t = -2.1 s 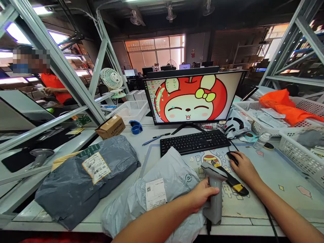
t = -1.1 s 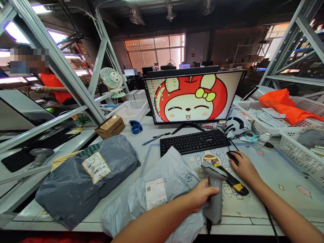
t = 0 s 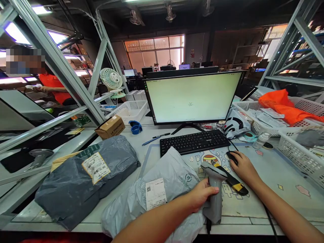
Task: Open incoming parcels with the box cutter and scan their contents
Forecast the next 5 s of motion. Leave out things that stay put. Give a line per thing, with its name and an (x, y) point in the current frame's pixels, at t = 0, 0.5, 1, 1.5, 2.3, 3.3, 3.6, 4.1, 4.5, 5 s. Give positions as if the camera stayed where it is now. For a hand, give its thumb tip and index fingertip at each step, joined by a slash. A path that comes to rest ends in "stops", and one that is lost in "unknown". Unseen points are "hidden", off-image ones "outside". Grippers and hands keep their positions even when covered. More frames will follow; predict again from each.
left hand: (223, 191)/(223, 185) (222, 191)/(222, 183) (222, 192)/(222, 185) (222, 191)/(222, 184) (222, 192)/(222, 185) (222, 192)/(222, 185) (222, 191)/(222, 185) (222, 191)/(221, 184) (223, 191)/(221, 184) (218, 196)/(217, 186)

